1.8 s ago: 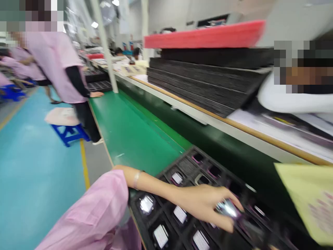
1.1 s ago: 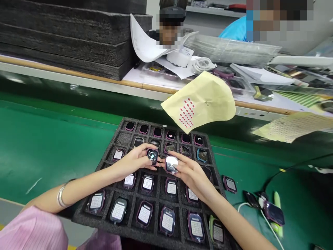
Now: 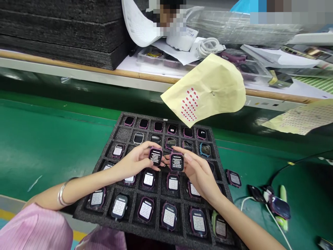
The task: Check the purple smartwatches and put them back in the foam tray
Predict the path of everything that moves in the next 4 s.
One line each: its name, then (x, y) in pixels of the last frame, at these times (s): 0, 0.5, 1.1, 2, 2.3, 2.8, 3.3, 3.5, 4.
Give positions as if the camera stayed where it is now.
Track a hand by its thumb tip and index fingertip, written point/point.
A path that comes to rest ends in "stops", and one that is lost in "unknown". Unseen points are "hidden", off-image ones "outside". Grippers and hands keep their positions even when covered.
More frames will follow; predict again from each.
purple smartwatch: (155, 157) (154, 158) (153, 159) (121, 133) stops
purple smartwatch: (177, 162) (175, 163) (170, 161) stops
white smartwatch: (138, 138) (138, 138) (138, 138) (138, 138) (138, 139) (147, 141) (146, 146) (146, 149) (147, 152)
purple smartwatch: (211, 168) (211, 168) (211, 168) (207, 168) (213, 167) (179, 155) (177, 159) (174, 159) (172, 157)
left hand: (155, 163)/(162, 149) (160, 157)/(162, 150) (160, 158)/(160, 151) (130, 136)/(130, 130) (144, 136)/(140, 137) (155, 134)/(156, 137) (156, 151)/(157, 137) (154, 153)/(158, 140) (155, 158)/(159, 139)
right hand: (182, 154)/(174, 147) (182, 153)/(172, 147) (169, 166)/(167, 151) (206, 167)/(209, 159) (207, 166)/(204, 162) (183, 147)/(175, 137) (179, 160)/(171, 145) stops

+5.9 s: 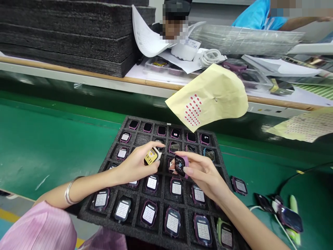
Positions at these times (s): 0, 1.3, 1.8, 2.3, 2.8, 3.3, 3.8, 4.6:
white smartwatch: (152, 156) (158, 156) (159, 158) (159, 158) (157, 155) (157, 156) (156, 153) (154, 155)
purple smartwatch: (181, 165) (180, 161) (180, 161) (183, 166) (196, 172) (198, 172) hidden hidden
blue smartwatch: (209, 154) (209, 154) (209, 154) (209, 154) (209, 154) (208, 153) (188, 155) (180, 166)
left hand: (158, 161)/(165, 146) (160, 160)/(165, 148) (163, 160)/(166, 149) (164, 156)/(165, 150) (163, 166)/(164, 145) (166, 164)/(167, 145) (165, 160)/(167, 145) (162, 161)/(165, 146)
right hand: (183, 168)/(176, 151) (179, 164)/(175, 147) (180, 160)/(174, 148) (186, 163)/(179, 149) (195, 176)/(191, 160) (205, 152)/(207, 149) (191, 151)/(180, 142) (186, 163)/(172, 150)

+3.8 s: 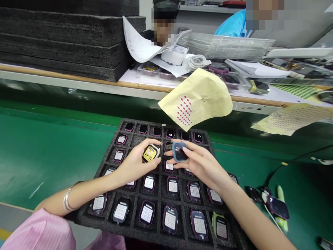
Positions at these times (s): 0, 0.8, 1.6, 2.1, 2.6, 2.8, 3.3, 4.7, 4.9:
blue smartwatch: (180, 151) (172, 162) hidden hidden (170, 158) (170, 162) (172, 161) (175, 161) (175, 162)
right hand: (183, 148)/(173, 140) (179, 159)/(166, 149) unknown

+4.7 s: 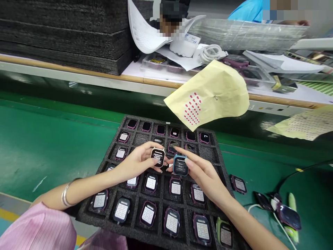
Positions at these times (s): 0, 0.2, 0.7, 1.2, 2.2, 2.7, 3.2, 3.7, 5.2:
white smartwatch: (158, 157) (157, 157) (156, 158) (155, 157) (153, 150) (153, 154) (152, 152) (151, 152) (151, 159)
blue smartwatch: (180, 165) (181, 166) (180, 165) (179, 165) (210, 154) (209, 154) stops
purple smartwatch: (190, 148) (190, 148) (190, 148) (190, 148) (190, 148) (190, 150) (181, 154) (173, 161) (174, 166)
left hand: (163, 159)/(165, 149) (164, 157)/(164, 150) (162, 155)/(163, 149) (161, 158)/(162, 147) (159, 150)/(159, 141) (160, 161)/(162, 144) (159, 159)/(160, 144) (158, 159)/(160, 144) (155, 166)/(158, 158)
right hand: (184, 158)/(174, 146) (186, 158)/(174, 146) (180, 168)/(175, 147) (183, 158)/(174, 148) (205, 157)/(204, 146) (187, 146)/(187, 145) (182, 143)/(179, 142) (176, 162)/(170, 149) (177, 163)/(170, 151)

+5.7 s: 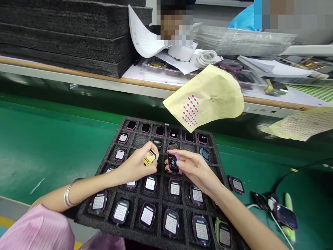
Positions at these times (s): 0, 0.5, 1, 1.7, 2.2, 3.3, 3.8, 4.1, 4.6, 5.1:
purple smartwatch: (173, 163) (173, 162) (177, 158) (173, 162) (175, 168) (175, 170) (175, 168) (176, 167) (179, 171) (174, 165)
left hand: (154, 163)/(157, 156) (161, 159)/(160, 151) (155, 156)/(160, 147) (158, 162)/(158, 149) (156, 166)/(157, 156) (155, 167)/(157, 157) (155, 168)/(156, 159) (154, 163)/(154, 155) (154, 162)/(153, 153) (158, 161)/(160, 149)
right hand: (176, 161)/(169, 150) (177, 161)/(169, 150) (180, 159)/(174, 144) (179, 162)/(171, 145) (178, 171)/(172, 155) (178, 173)/(171, 159) (178, 171)/(173, 158) (178, 170)/(174, 156) (182, 174)/(177, 160) (178, 160)/(170, 149)

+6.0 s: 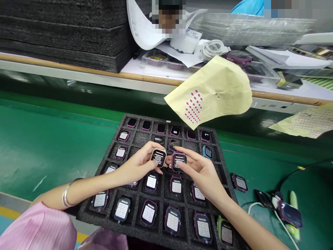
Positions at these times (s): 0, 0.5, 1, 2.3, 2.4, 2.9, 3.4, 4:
white smartwatch: (158, 158) (158, 158) (156, 155) (142, 147) (142, 147) hidden hidden hidden
purple smartwatch: (180, 162) (180, 165) (211, 167) (235, 210) (238, 215) (238, 215) (238, 215) hidden
purple smartwatch: (174, 144) (174, 144) (174, 144) (175, 152) (176, 157) (196, 182) (211, 179) (197, 175)
black smartwatch: (159, 140) (159, 140) (159, 140) (159, 140) (159, 140) (164, 170) (165, 167) (161, 159)
black foam compartment tray: (163, 176) (163, 176) (163, 176) (163, 183) (161, 190) (166, 200) stops
left hand: (161, 160)/(166, 150) (164, 158)/(164, 151) (163, 155)/(162, 148) (140, 120)/(137, 116) (140, 126)/(137, 121) (159, 169)/(154, 167) (162, 167)/(158, 165) (166, 148)/(167, 146)
right hand: (178, 160)/(174, 146) (186, 154)/(176, 148) (207, 173)/(206, 152) (168, 149)/(167, 146) (167, 156)/(167, 153) (171, 177)/(173, 173) (191, 165)/(178, 151) (190, 168)/(179, 154)

